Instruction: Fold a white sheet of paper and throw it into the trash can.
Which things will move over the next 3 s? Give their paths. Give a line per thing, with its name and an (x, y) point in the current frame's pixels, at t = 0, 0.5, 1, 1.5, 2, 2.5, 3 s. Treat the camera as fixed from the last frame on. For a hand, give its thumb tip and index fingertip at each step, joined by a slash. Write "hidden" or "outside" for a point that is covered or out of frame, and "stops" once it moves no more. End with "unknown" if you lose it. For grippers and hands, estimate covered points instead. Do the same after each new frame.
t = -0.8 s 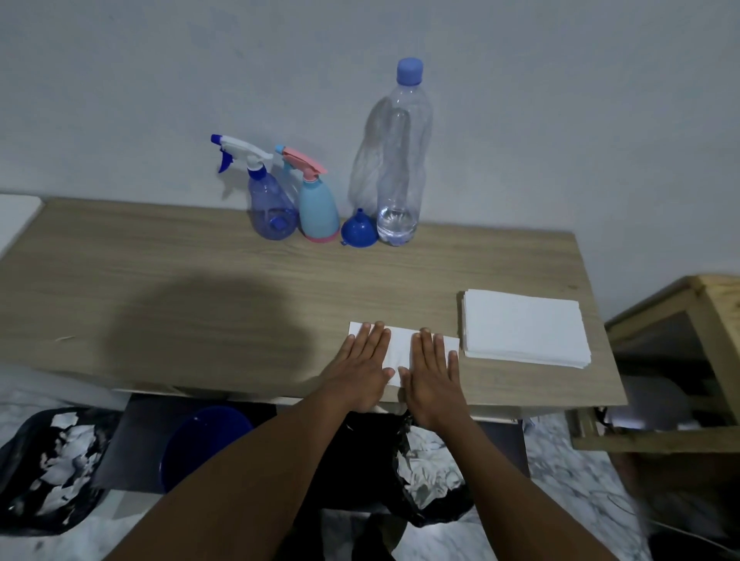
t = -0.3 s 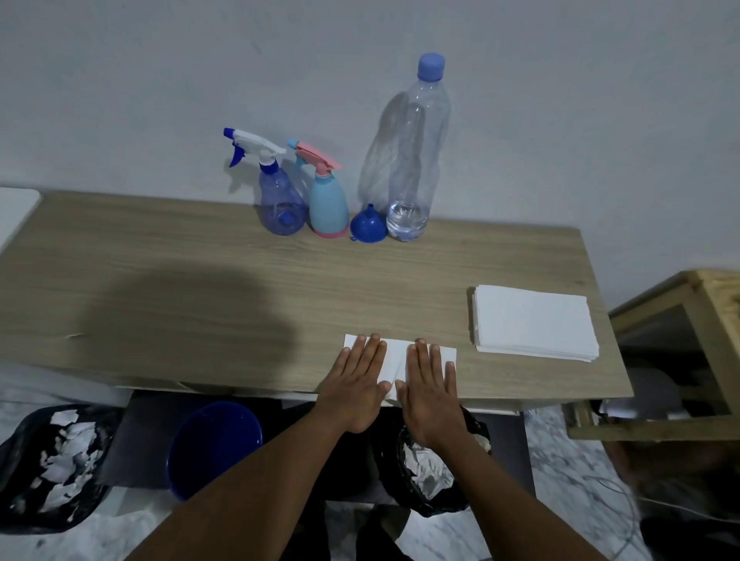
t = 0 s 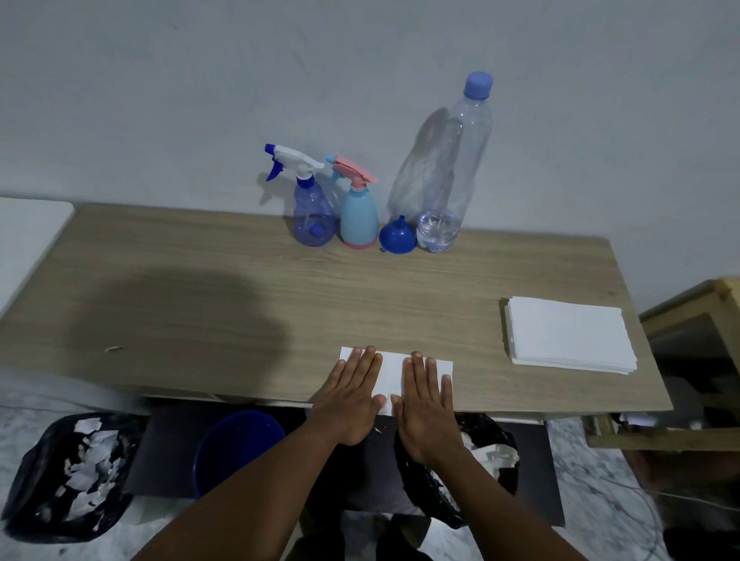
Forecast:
single white paper sheet: (393, 378) (350, 330) (307, 284) (258, 298) (259, 306) (284, 338) (443, 418)
left hand: (380, 391)/(375, 352) (339, 342)/(333, 308) (298, 293)/(292, 265) (251, 307)/(241, 278) (214, 324)/(227, 312) (232, 347)/(243, 345) (397, 431)/(397, 430)
right hand: (399, 394)/(413, 359) (354, 343)/(368, 312) (312, 293)/(322, 263) (265, 308)/(273, 275) (299, 312)/(287, 290) (325, 330)/(321, 316) (489, 419)/(492, 418)

